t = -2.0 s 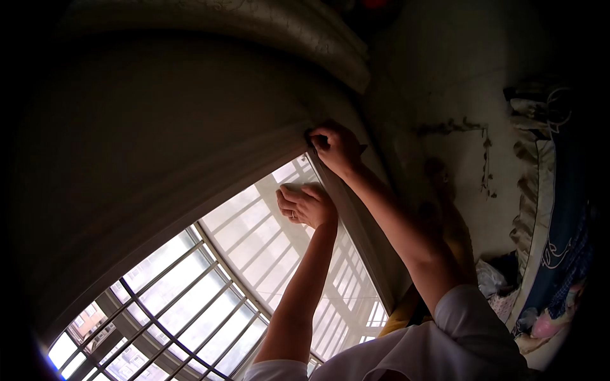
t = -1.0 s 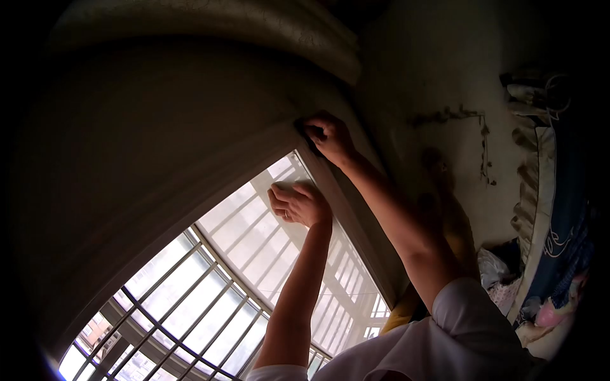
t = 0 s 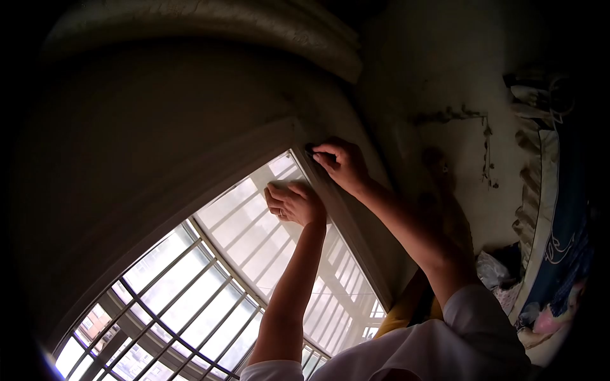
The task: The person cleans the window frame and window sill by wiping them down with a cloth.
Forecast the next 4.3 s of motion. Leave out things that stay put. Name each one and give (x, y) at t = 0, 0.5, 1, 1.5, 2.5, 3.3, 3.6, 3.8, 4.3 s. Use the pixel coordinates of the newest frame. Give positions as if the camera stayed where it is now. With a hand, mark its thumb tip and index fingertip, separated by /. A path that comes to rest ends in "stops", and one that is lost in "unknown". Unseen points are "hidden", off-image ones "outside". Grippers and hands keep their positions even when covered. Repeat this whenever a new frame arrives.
dark cleaning cloth: (320, 154) (307, 147) (313, 163) (306, 144) (303, 126) (300, 128) (286, 134) (275, 139) (273, 131)
right hand: (312, 155)/(310, 150) (298, 144)/(299, 140) (304, 154)/(304, 153) (296, 141)/(299, 139) (299, 122)/(295, 119) (293, 124)/(289, 121) (280, 132)/(278, 128) (268, 139)/(267, 133) (266, 132)/(266, 126)

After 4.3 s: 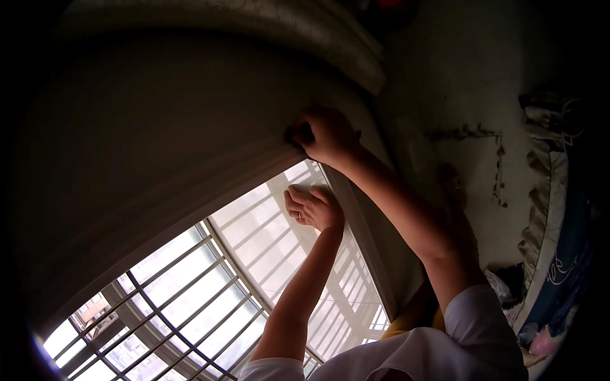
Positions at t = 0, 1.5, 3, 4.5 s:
dark cleaning cloth: (302, 135) (318, 132) (323, 144) (332, 137)
right hand: (295, 135)/(296, 129) (307, 130)/(309, 125) (313, 147)/(316, 142) (325, 137)/(329, 133)

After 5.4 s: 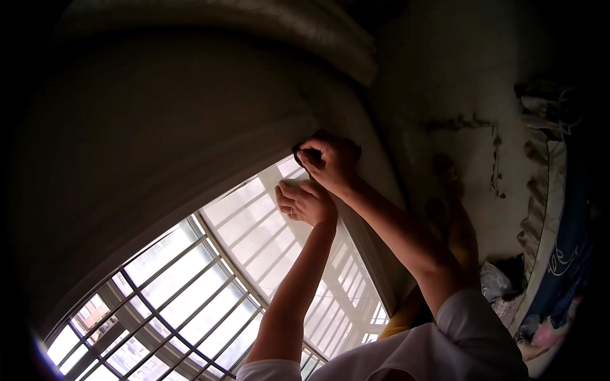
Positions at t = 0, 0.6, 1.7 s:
dark cleaning cloth: (310, 154) (321, 169) (320, 126)
right hand: (302, 151)/(304, 148) (308, 179)/(308, 177) (315, 119)/(315, 116)

